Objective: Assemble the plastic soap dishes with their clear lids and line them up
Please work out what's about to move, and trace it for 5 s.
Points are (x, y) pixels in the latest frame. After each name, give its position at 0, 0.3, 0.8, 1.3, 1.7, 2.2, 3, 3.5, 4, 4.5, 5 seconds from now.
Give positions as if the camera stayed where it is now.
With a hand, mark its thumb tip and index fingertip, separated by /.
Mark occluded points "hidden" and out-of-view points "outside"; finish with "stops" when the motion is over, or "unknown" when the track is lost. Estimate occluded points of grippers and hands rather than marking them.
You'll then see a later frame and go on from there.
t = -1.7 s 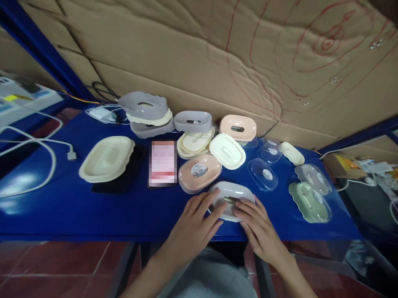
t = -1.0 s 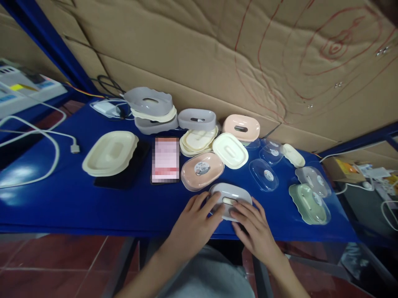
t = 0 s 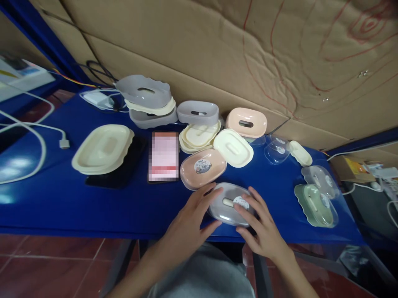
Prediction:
gray soap dish tray: (231, 204) (231, 204) (270, 185) (278, 170) stops
clear lid with sticker: (233, 203) (232, 202) (272, 184) (280, 168) stops
pink soap dish with clear lid: (203, 168) (203, 168) (202, 168) (249, 204) (269, 194) (273, 194) stops
cream soap dish base: (233, 148) (233, 148) (233, 148) (233, 148) (236, 166) (219, 208) hidden hidden hidden hidden hidden
pink soap dish tray: (246, 123) (246, 123) (246, 123) (246, 123) (246, 123) (248, 121) (208, 195) (209, 196) (215, 199) (214, 200) (215, 202)
clear lid with sticker: (277, 150) (277, 150) (277, 150) (277, 150) (277, 150) (277, 150) (277, 150) (278, 146) (279, 146) (285, 144) (215, 199)
left hand: (216, 217)/(222, 189) (216, 217)/(223, 191) (199, 195)/(204, 177) (224, 217)/(244, 208) (218, 185)/(230, 175) (197, 215)/(208, 210) (195, 214)/(203, 204) (197, 214)/(205, 203) (201, 213)/(209, 208) (202, 214)/(208, 207) (206, 219)/(210, 187)
right hand: (240, 226)/(234, 207) (237, 225)/(233, 207) (271, 201)/(277, 185) (245, 230)/(244, 211) (265, 209)/(261, 193) (259, 133)/(254, 128) (217, 220)/(208, 209) (289, 152)/(282, 142) (278, 151)/(278, 138) (294, 152)/(293, 143) (223, 220)/(218, 206)

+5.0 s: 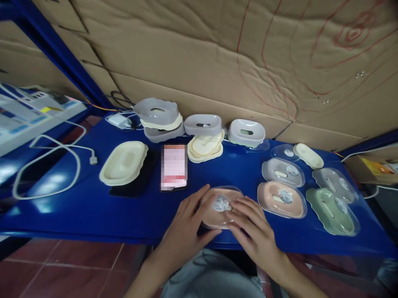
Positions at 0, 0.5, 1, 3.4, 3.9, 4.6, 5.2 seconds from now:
pink soap dish tray: (222, 209) (224, 209) (224, 209) (363, 217) (365, 217) (369, 218) (369, 218)
clear lid with sticker: (223, 205) (224, 206) (224, 206) (366, 214) (367, 215) (371, 215) (371, 215)
cream soap dish base: (308, 156) (308, 156) (308, 156) (308, 156) (308, 156) (313, 143) (277, 204)
green soap dish tray: (246, 142) (246, 142) (246, 142) (246, 142) (246, 142) (246, 142) (254, 141)
left hand: (215, 225)/(216, 194) (214, 226)/(214, 193) (213, 223)/(213, 194) (212, 218)/(219, 205) (212, 218)/(219, 206) (231, 181)/(241, 171) (244, 141)/(247, 134)
right hand: (231, 226)/(225, 212) (235, 229)/(229, 217) (235, 229)/(229, 215) (347, 230)/(379, 220) (317, 164)/(317, 157) (314, 150)/(313, 150) (284, 228)/(271, 219)

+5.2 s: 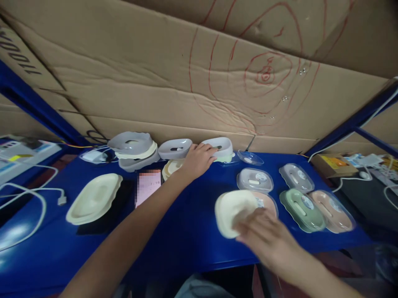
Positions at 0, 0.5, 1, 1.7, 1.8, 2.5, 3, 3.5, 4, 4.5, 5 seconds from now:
cream soap dish base: (236, 213) (204, 234) (210, 236) hidden hidden hidden hidden hidden hidden hidden hidden
gray soap dish tray: (218, 147) (199, 201) (198, 221) (207, 220) (207, 220) (206, 223) (205, 229) (208, 233) (208, 235) (207, 235) (213, 232)
clear lid with sticker: (250, 157) (250, 157) (250, 157) (250, 157) (250, 157) (254, 161) (248, 181) (207, 233) (207, 232) (207, 233) (213, 231)
green soap dish tray: (224, 157) (219, 186) stops
left hand: (215, 158)/(217, 152) (198, 221)/(205, 207) (201, 243)/(203, 228) (195, 243)/(206, 231) (197, 245)/(207, 233) (194, 243)/(204, 233) (192, 249)/(195, 236) (193, 252)/(198, 224) (197, 258)/(200, 225) (199, 258)/(201, 221) (197, 255)/(193, 217)
right hand: (246, 235)/(235, 229) (218, 236)/(211, 231) (221, 239)/(215, 220) (220, 239)/(220, 220) (221, 239)/(220, 222) (263, 163)/(264, 167) (274, 187)/(266, 175) (229, 219)/(220, 210) (214, 258)/(200, 238) (216, 258)/(203, 237) (222, 255)/(209, 235)

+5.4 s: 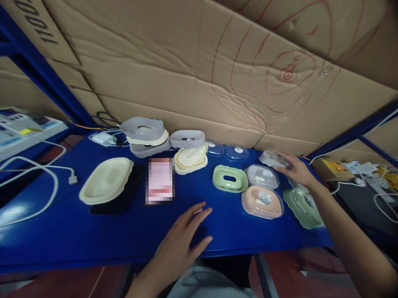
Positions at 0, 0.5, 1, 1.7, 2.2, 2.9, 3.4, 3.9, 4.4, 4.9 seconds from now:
green soap dish tray: (230, 179) (230, 179) (225, 185) (229, 181) (224, 190) (219, 197) (216, 203) (207, 206) (209, 190) (212, 200)
cream soap dish base: (191, 156) (191, 156) (191, 156) (197, 156) (190, 200) (201, 210) (204, 215) hidden hidden hidden
left hand: (205, 234)/(212, 209) (207, 231)/(213, 213) (199, 205)/(204, 191) (190, 162)/(191, 162) (170, 202)/(166, 200) (200, 234)/(194, 219) (198, 232)/(197, 208) (206, 231)/(208, 218) (209, 208)/(208, 202) (203, 220)/(210, 213)
right hand: (275, 166)/(275, 153) (258, 175)/(252, 165) (228, 186)/(222, 184) (232, 167)/(230, 180) (222, 195)/(219, 173) (231, 213)/(220, 203) (231, 219)/(218, 212) (223, 217)/(212, 207) (224, 213)/(225, 188) (227, 213)/(222, 198)

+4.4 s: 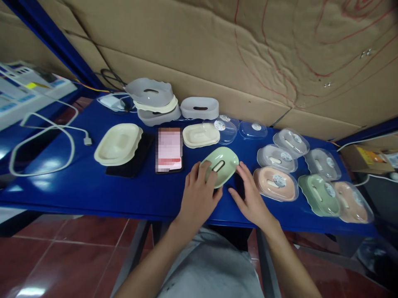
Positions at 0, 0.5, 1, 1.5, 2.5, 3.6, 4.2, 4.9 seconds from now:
green soap dish tray: (219, 166) (221, 176) (215, 179) (214, 187) (212, 188) (304, 141) (308, 138) (308, 138)
clear lid with sticker: (224, 131) (224, 131) (224, 131) (223, 131) (210, 186) (306, 138) (310, 135) (310, 135)
cream soap dish base: (201, 135) (201, 135) (201, 135) (201, 135) (201, 135) (201, 135) (201, 135) (215, 177)
left hand: (217, 184)/(217, 178) (210, 194)/(218, 188) (210, 200)/(213, 193) (205, 202)/(208, 185) (207, 205)/(202, 169) (204, 197)/(209, 178) (210, 167)/(213, 150) (212, 203)/(224, 188)
right hand: (232, 190)/(236, 166) (235, 190)/(231, 175) (231, 196)/(222, 182) (220, 145)/(220, 119) (228, 203)/(214, 184) (302, 150)/(311, 133) (254, 196)/(248, 180) (221, 147)/(215, 131)

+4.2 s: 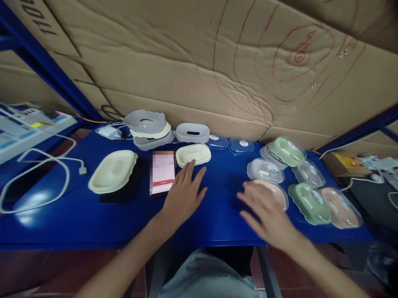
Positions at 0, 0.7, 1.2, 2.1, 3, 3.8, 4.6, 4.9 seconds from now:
cream soap dish base: (193, 155) (209, 195) (206, 197) hidden hidden hidden hidden hidden
gray soap dish tray: (192, 132) (192, 132) (208, 168) (203, 194) (202, 196) (205, 198) (229, 173) (222, 160)
clear lid with sticker: (217, 142) (217, 142) (217, 142) (217, 142) (211, 158) (206, 195) (230, 170) (223, 158)
left hand: (203, 185)/(205, 169) (207, 222)/(217, 205) (196, 214)/(199, 195) (197, 210)/(196, 196) (197, 209)/(191, 195) (200, 214)/(192, 190) (196, 216)/(201, 204) (197, 216)/(203, 206)
right hand: (245, 211)/(238, 195) (212, 165)/(205, 151) (224, 184)/(218, 176) (220, 212)/(207, 204) (216, 168)/(215, 153) (218, 215)/(213, 200) (236, 186)/(235, 169) (230, 173)/(227, 157)

